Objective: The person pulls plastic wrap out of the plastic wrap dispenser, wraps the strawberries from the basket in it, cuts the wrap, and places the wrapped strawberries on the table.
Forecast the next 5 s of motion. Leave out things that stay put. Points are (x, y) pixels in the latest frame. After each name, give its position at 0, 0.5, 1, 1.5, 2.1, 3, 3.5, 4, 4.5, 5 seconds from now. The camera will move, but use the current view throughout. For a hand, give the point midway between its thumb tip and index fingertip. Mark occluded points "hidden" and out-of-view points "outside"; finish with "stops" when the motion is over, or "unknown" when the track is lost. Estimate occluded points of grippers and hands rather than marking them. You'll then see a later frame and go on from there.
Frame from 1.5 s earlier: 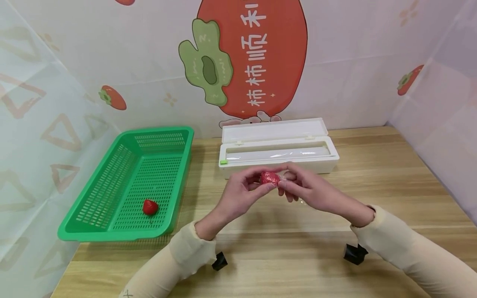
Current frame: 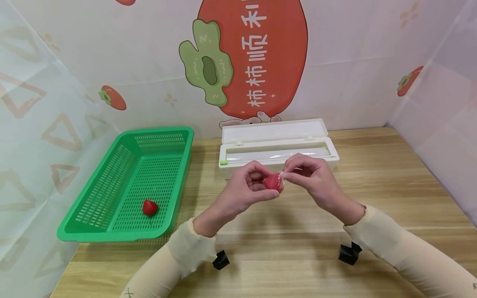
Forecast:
plastic-wrapped strawberry: (274, 182) (275, 177) (270, 171) (267, 172) (272, 175) (273, 177) stops
left hand: (273, 185) (279, 177) (272, 172) (273, 170) (279, 173) (275, 175) (280, 187) (283, 187) (280, 184) (277, 181)
right hand: (280, 176) (278, 173) (276, 171) (270, 177) (273, 182) (278, 184) stops

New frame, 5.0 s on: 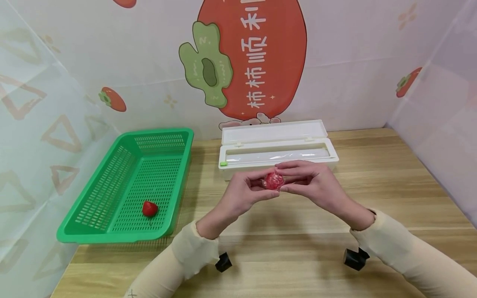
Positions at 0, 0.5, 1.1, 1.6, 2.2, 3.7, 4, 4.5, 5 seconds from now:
plastic-wrapped strawberry: (274, 180) (274, 179) (276, 178) (275, 176) (275, 180) (360, 167) (370, 174) (368, 187) (372, 186)
left hand: (277, 182) (276, 179) (272, 177) (272, 177) (272, 181) (233, 172) stops
right hand: (276, 181) (276, 179) (275, 179) (275, 179) (273, 185) (362, 169) (372, 176) (372, 187) (374, 187)

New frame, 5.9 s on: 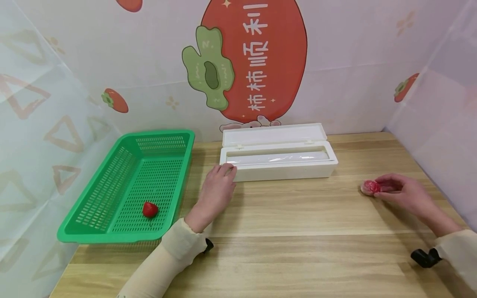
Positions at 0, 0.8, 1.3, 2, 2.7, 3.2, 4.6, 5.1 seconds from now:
left hand: (232, 177) (231, 176) (233, 162) (235, 160) (235, 158) (233, 157) (231, 156) (229, 154)
right hand: (374, 188) (368, 173) (328, 160) (314, 155) (313, 154) (313, 155) (315, 147) (316, 146)

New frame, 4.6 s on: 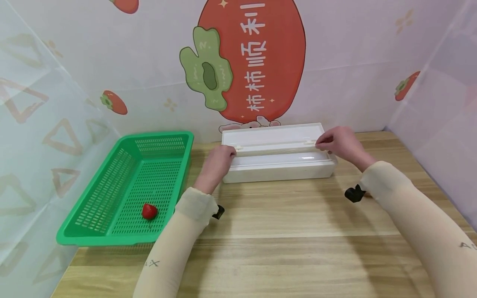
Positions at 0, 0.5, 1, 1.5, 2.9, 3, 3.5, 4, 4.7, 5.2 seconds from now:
clear plastic wrap sheet: (276, 155) (276, 155) (276, 154) (275, 154) (275, 149) (275, 149) (276, 146) (276, 144) stops
left hand: (230, 157) (228, 155) (227, 154) (228, 150) (222, 146) (222, 145) (222, 139) (225, 131) (221, 127) (221, 127)
right hand: (314, 147) (316, 146) (316, 145) (316, 145) (321, 137) (321, 136) (324, 133) (329, 127) (333, 123) (331, 127)

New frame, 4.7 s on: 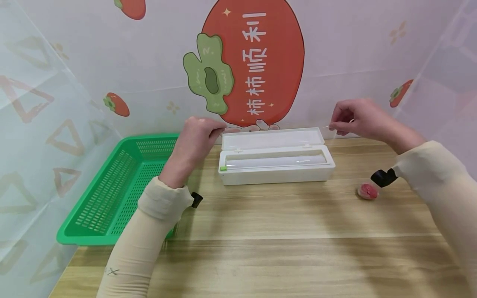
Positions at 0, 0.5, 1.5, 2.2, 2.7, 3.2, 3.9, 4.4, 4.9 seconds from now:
clear plastic wrap sheet: (277, 145) (277, 145) (278, 144) (279, 144) (279, 143) (279, 146) (284, 166) (283, 180) (285, 192)
left hand: (223, 129) (223, 129) (217, 127) (214, 126) (212, 128) (211, 135) (213, 176) (216, 207) (222, 231)
right hand: (330, 127) (328, 131) (340, 127) (345, 130) (348, 125) (352, 129) (362, 169) (361, 199) (357, 219)

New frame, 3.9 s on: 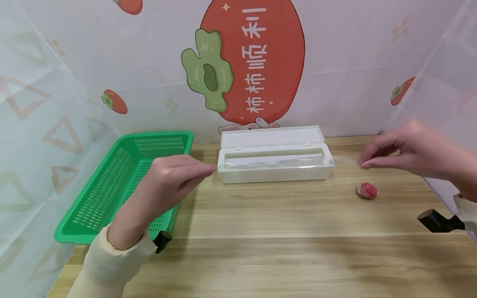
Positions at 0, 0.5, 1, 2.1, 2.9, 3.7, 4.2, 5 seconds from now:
clear plastic wrap sheet: (283, 165) (283, 180) (285, 192) (280, 202) stops
left hand: (211, 175) (214, 207) (220, 231) (226, 244) (224, 243) (224, 243) (227, 239) (262, 246)
right hand: (363, 168) (362, 198) (358, 219) (338, 232) (330, 236) (330, 237) (328, 234) (320, 233)

